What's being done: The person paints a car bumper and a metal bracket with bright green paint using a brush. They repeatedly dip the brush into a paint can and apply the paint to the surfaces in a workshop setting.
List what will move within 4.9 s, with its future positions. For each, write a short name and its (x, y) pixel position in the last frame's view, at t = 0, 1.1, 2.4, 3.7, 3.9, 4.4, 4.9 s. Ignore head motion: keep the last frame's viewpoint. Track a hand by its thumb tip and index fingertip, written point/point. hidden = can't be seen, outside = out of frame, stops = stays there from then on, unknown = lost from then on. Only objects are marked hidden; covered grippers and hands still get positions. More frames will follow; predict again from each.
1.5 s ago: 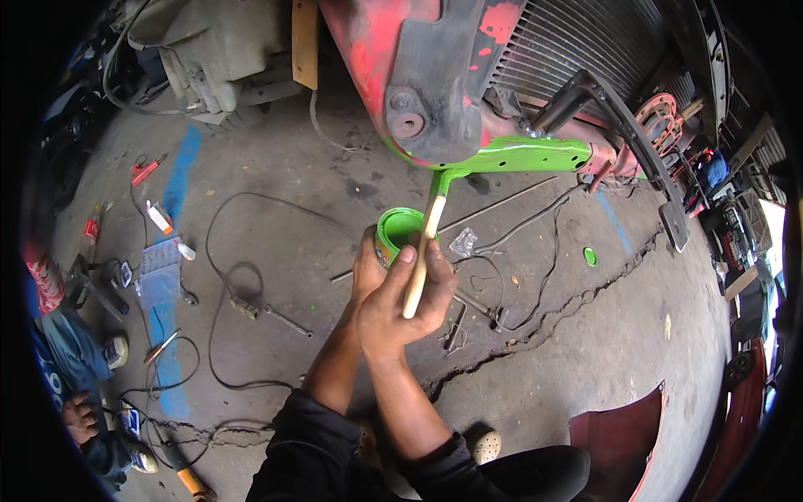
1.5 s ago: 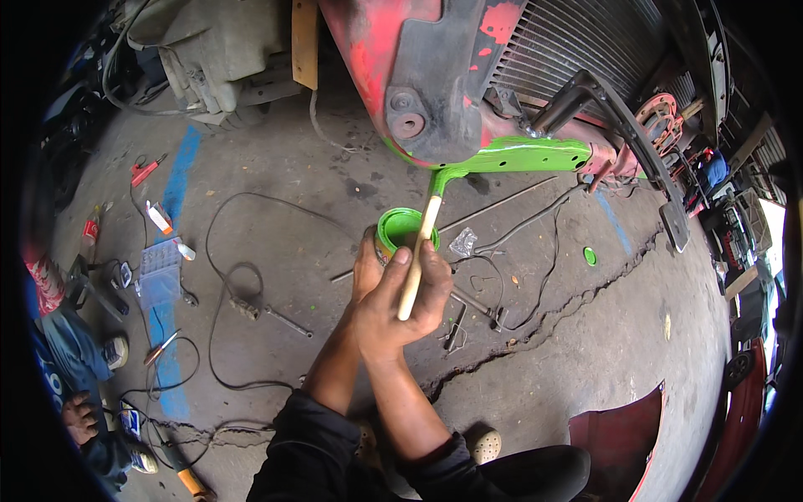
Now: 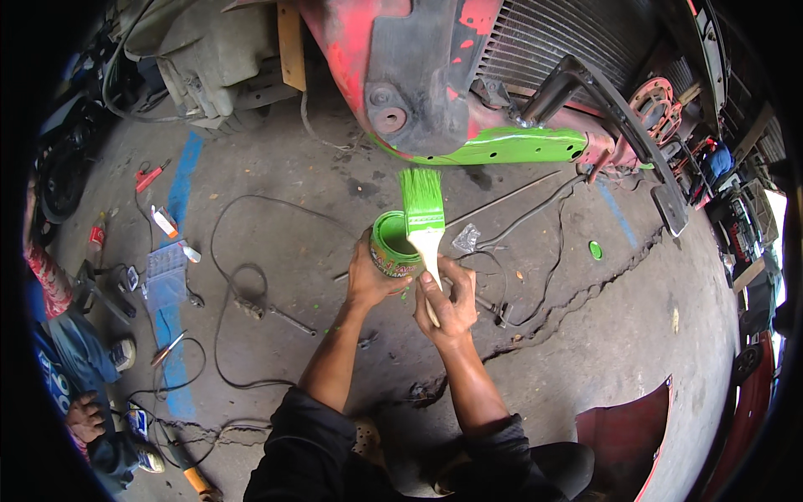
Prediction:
wooden-handled paintbrush: (425, 236) (472, 323) (497, 307) (505, 311) (506, 316) (547, 294) (459, 295)
open can of green paint: (394, 245) (451, 321) (451, 308) (462, 314) (451, 310) (418, 287) (401, 294)
left hand: (408, 276)/(372, 226) (428, 346)/(438, 280) (442, 335)/(426, 283) (452, 339)/(436, 287) (441, 335)/(425, 284) (411, 327)/(392, 262) (386, 335)/(376, 260)
right hand: (420, 276)/(422, 268) (485, 337)/(470, 323) (514, 320)/(508, 311) (529, 309)/(528, 306) (532, 311)/(529, 310) (578, 295)/(557, 296) (494, 290)/(487, 286)

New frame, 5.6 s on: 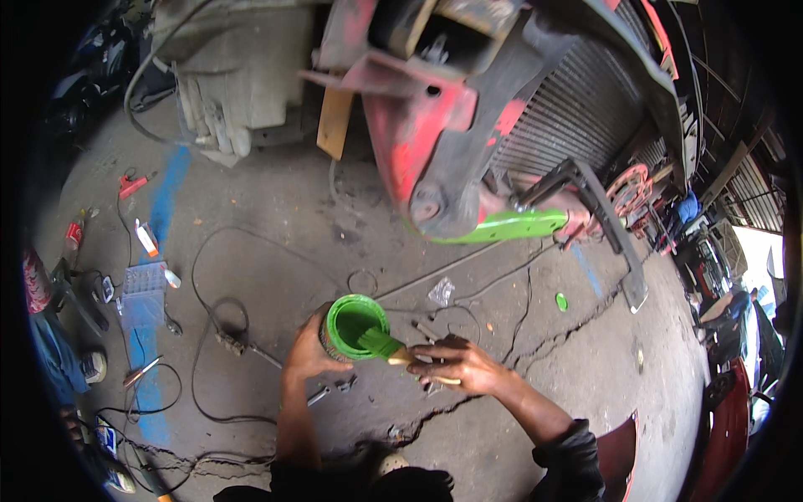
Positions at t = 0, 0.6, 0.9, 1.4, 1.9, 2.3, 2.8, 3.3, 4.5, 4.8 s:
wooden-handled paintbrush: (401, 355) (481, 362) (507, 371) (403, 336) (360, 229) (293, 204) (349, 252) (338, 231) (358, 202) (354, 169)
open can of green paint: (355, 329) (350, 308) (359, 318) (340, 325) (337, 320) (344, 318) (348, 322) (348, 322) (354, 326) (353, 326)
left hand: (349, 366)/(331, 304) (346, 346)/(324, 280) (356, 356)/(334, 290) (340, 362)/(319, 302) (335, 358)/(315, 296) (341, 358)/(324, 293) (341, 359)/(325, 300) (343, 358)/(327, 299) (349, 362)/(334, 302) (353, 365)/(339, 304)
right hand: (427, 380)/(411, 368) (480, 367)/(483, 364) (492, 380)/(503, 364) (411, 363)/(399, 337) (366, 237)/(350, 225) (296, 243)/(278, 222) (334, 284)/(332, 267) (332, 264)/(320, 246) (339, 244)/(336, 230) (340, 223)/(335, 210)

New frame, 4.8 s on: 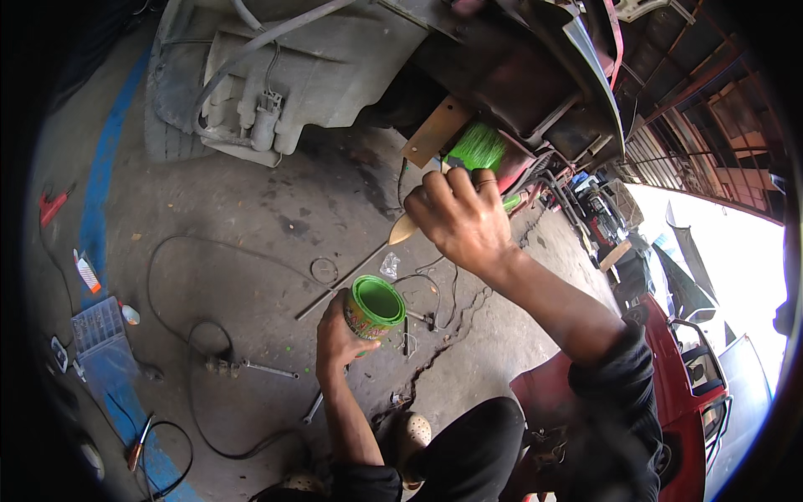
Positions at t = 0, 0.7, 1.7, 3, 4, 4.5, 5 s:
wooden-handled paintbrush: (444, 178) (461, 257) (488, 224) (444, 271) (488, 181) (433, 235) (488, 205)
open can of green paint: (374, 307) (369, 307) (352, 313) (368, 325) (360, 320) (366, 323) (359, 325)
left hand: (382, 342)/(355, 291) (372, 340)/(345, 291) (358, 345)/(332, 301) (370, 357)/(342, 310) stops
right hand: (429, 220)/(428, 210) (452, 285)/(447, 273) (479, 261)/(475, 254) (434, 297)/(430, 287) (483, 200)/(477, 187) (425, 249)/(424, 244) (468, 248)/(470, 241)

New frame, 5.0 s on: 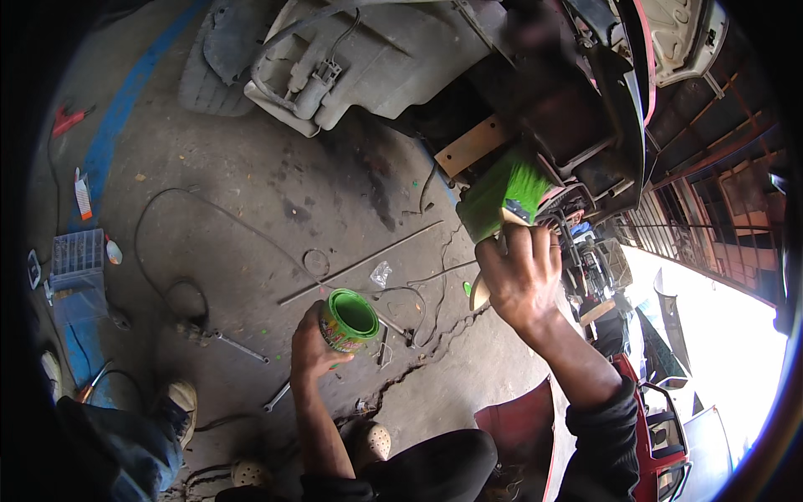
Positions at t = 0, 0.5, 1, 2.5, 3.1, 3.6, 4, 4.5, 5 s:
wooden-handled paintbrush: (511, 226) (434, 269) (428, 240) (425, 230) (436, 231) (436, 256) (468, 213) (440, 273) (566, 258)
open can of green paint: (348, 321) (351, 333) (348, 334) (343, 341) (345, 328) stops
left hand: (352, 354)/(330, 307) (349, 364)/(331, 314) (346, 366)/(329, 317) (341, 373)/(323, 323) (347, 360)/(324, 311) (345, 367)/(324, 319) stops
right hand: (483, 263)/(487, 257) (422, 280)/(425, 274) (403, 268)/(414, 256) (408, 246)/(415, 240) (421, 243)/(424, 240) (412, 259)/(417, 257) (443, 230)/(450, 226) (436, 290)/(433, 281) (557, 269)/(571, 269)

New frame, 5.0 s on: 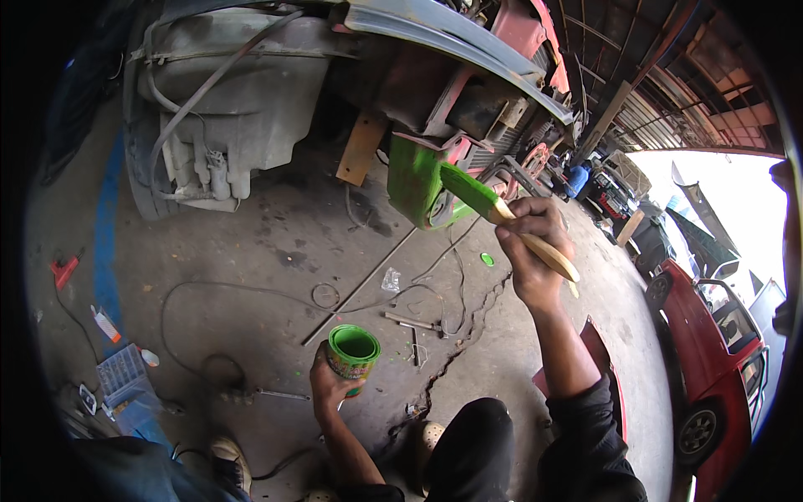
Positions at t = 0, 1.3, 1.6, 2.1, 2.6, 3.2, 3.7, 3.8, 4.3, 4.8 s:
wooden-handled paintbrush: (502, 213) (495, 203) (520, 169) (508, 151) (520, 168) (477, 189) (481, 200) (491, 212) (510, 210) (465, 200)
open can of green paint: (353, 353) (324, 356) (316, 357) (326, 355) (332, 351) (335, 353) (337, 353) (338, 355) (345, 352) (347, 352)
left hand: (366, 380)/(339, 344) (349, 378)/(305, 351) (341, 381)/(300, 353) (349, 379)/(309, 349) (353, 378)/(311, 347) (357, 379)/(315, 346) (359, 379)/(317, 346) (360, 380)/(318, 347) (364, 378)/(325, 346) (367, 375)/(331, 344)
right hand: (498, 229)/(510, 223) (494, 215)/(507, 208) (511, 180)/(528, 177) (498, 163)/(518, 163) (509, 180)/(530, 182) (473, 202)/(491, 204) (478, 207)/(493, 214) (489, 218)/(504, 223) (494, 219)/(513, 223) (464, 220)/(477, 221)

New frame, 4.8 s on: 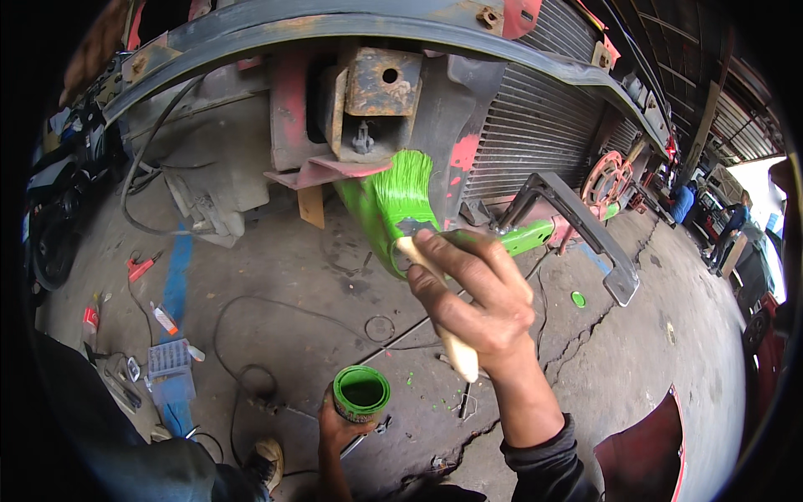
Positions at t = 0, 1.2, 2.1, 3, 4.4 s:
wooden-handled paintbrush: (417, 251) (450, 342) (492, 321) (462, 299) (447, 298)
right hand: (419, 280)/(432, 285) (454, 363)/(453, 356) (479, 336)/(502, 336) (461, 320)/(468, 328) (449, 308)/(459, 314)

